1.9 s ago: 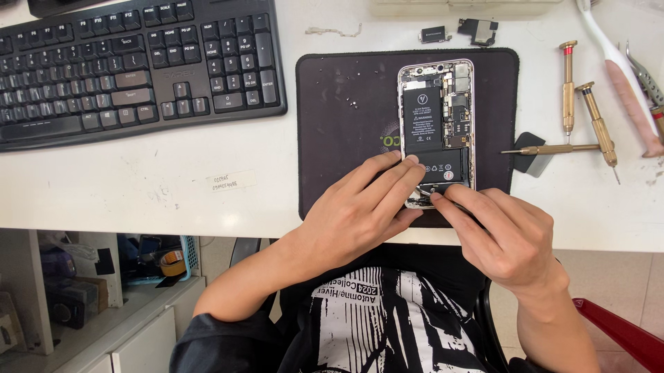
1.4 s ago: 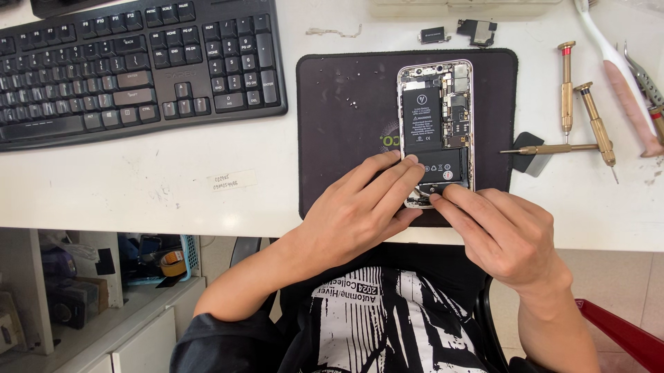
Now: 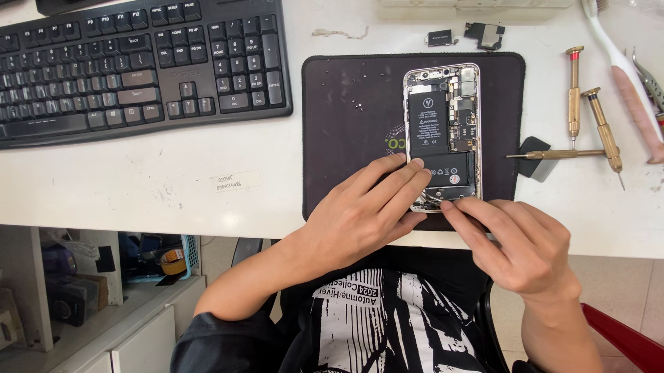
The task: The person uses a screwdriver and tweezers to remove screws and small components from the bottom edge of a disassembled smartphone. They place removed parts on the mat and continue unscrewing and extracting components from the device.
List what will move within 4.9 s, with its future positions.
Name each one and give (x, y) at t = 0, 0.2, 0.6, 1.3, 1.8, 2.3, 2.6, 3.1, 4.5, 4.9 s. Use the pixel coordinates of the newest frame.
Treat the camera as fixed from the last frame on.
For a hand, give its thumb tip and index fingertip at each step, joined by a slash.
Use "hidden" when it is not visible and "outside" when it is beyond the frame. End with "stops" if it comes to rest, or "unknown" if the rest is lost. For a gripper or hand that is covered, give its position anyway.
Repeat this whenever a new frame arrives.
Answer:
curved metal tweezers: (477, 221) (483, 222) (483, 210) (486, 209) (487, 210) (484, 209) (484, 208) (483, 208) (474, 200) (479, 202)
left hand: (421, 218)/(424, 174) (420, 216)/(425, 174) (419, 216)/(424, 174) (418, 216)/(424, 174) (419, 216)/(424, 175) (419, 216)/(424, 175) (419, 216)/(424, 175) (419, 216)/(424, 175) (416, 216)/(417, 190) (410, 204)/(417, 194)
right hand: (463, 212)/(451, 204) (478, 210)/(459, 208) (472, 207)/(456, 193) (470, 205)/(455, 193) (468, 204)/(458, 195) (469, 206)/(454, 192) (473, 206)/(457, 193) (466, 202)/(455, 195) (463, 200)/(456, 191) (463, 201)/(458, 189)

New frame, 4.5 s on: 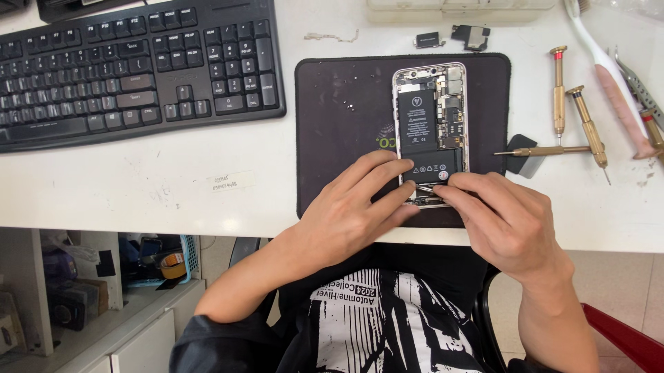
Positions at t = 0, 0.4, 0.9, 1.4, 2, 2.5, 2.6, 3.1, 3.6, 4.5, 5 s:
curved metal tweezers: (465, 195) (469, 196) (495, 201) (498, 202) (513, 204) (540, 198) (550, 198) (497, 204) (478, 217) (477, 218) (472, 223)
left hand: (407, 211)/(407, 185) (401, 199)/(407, 189) (397, 202)/(406, 185) (398, 203)/(415, 181) (410, 200)/(413, 186) (409, 217)/(413, 182) (408, 216)/(411, 183) (405, 214)/(410, 183) (404, 208)/(413, 167) stops
right hand: (454, 195)/(446, 186) (454, 196)/(448, 184) (480, 198)/(470, 187) (469, 197)/(471, 183) (496, 199)/(502, 160) (554, 195)/(537, 174) (563, 203)/(557, 170) (459, 208)/(457, 185) (443, 212)/(446, 195) (449, 216)/(441, 201) (447, 218)/(443, 197)

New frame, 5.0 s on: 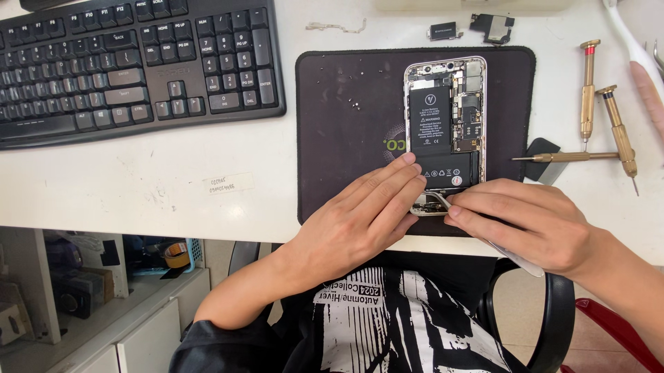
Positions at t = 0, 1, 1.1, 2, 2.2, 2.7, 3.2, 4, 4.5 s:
curved metal tweezers: (483, 236) (489, 231) (492, 230) (485, 260) (495, 238) (493, 237) (497, 231) (500, 229) (497, 236)
left hand: (413, 218)/(419, 176) (412, 219)/(419, 179) (412, 218)/(418, 179) (412, 220)/(414, 185) (412, 219)/(413, 188) (411, 222)/(413, 188) (412, 221)/(411, 189) stops
right hand: (456, 229)/(454, 207) (461, 215)/(451, 204) (462, 212)/(452, 204) (465, 244)/(460, 230) (472, 234)/(464, 211) (475, 231)/(462, 210) (467, 216)/(461, 204) (466, 221)/(462, 205) (478, 228)/(464, 206)

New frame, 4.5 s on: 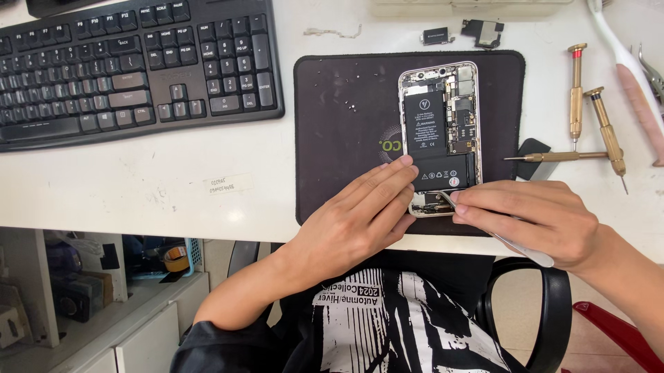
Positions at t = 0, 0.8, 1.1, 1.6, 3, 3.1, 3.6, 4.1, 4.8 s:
curved metal tweezers: (492, 233) (497, 220) (496, 223) (506, 213) (547, 156) (543, 157) (539, 171) stops
left hand: (409, 220)/(407, 193) (410, 221)/(406, 193) (410, 220)/(406, 192) (412, 218)/(420, 192) (406, 207)/(418, 180) (408, 206)/(418, 178) (421, 203)/(421, 185) (429, 223)/(416, 186) (428, 226)/(414, 188)
right hand: (473, 226)/(460, 205) (469, 209)/(458, 204) (462, 216)/(457, 208) (462, 211)/(467, 197) (538, 156)/(544, 133) (538, 167)/(546, 144) (432, 208)/(438, 190) (430, 209)/(432, 197) (440, 212)/(434, 201)

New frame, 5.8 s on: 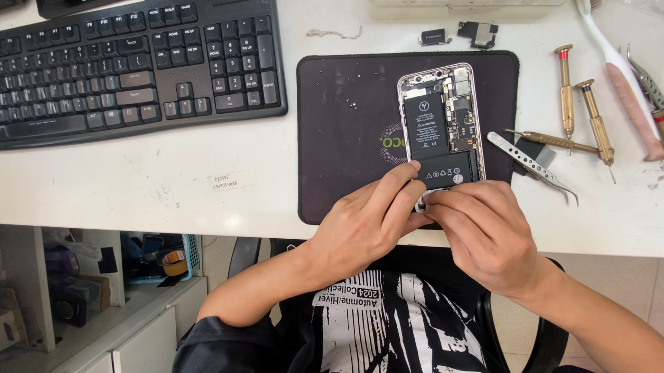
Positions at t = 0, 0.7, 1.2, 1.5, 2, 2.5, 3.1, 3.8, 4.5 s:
left hand: (428, 220)/(416, 182) (426, 219)/(417, 183) (425, 219)/(416, 184) (425, 220)/(416, 185) (426, 222)/(417, 186) (421, 214)/(427, 190) (416, 203)/(414, 198) (430, 222)/(421, 189) (431, 225)/(421, 186)
right hand: (440, 213)/(434, 205) (436, 216)/(432, 209) (436, 219)/(435, 212) (440, 224)/(437, 219) (441, 229)/(441, 224) (435, 211)/(435, 201) (429, 209)/(431, 189) (435, 202)/(434, 191) (438, 206)/(432, 195)

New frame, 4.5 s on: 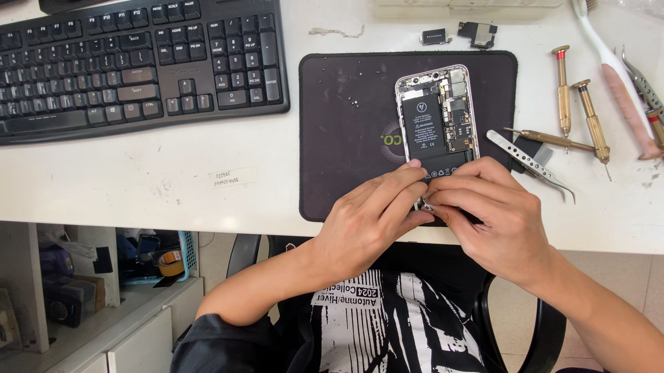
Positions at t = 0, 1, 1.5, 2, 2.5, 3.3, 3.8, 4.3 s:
right hand: (438, 203)/(432, 192) (438, 207)/(435, 202) (439, 210)/(437, 206) (440, 213)/(438, 209) (442, 215)/(439, 212) (438, 220)/(440, 215) (437, 223)/(441, 218) (424, 215)/(425, 206)

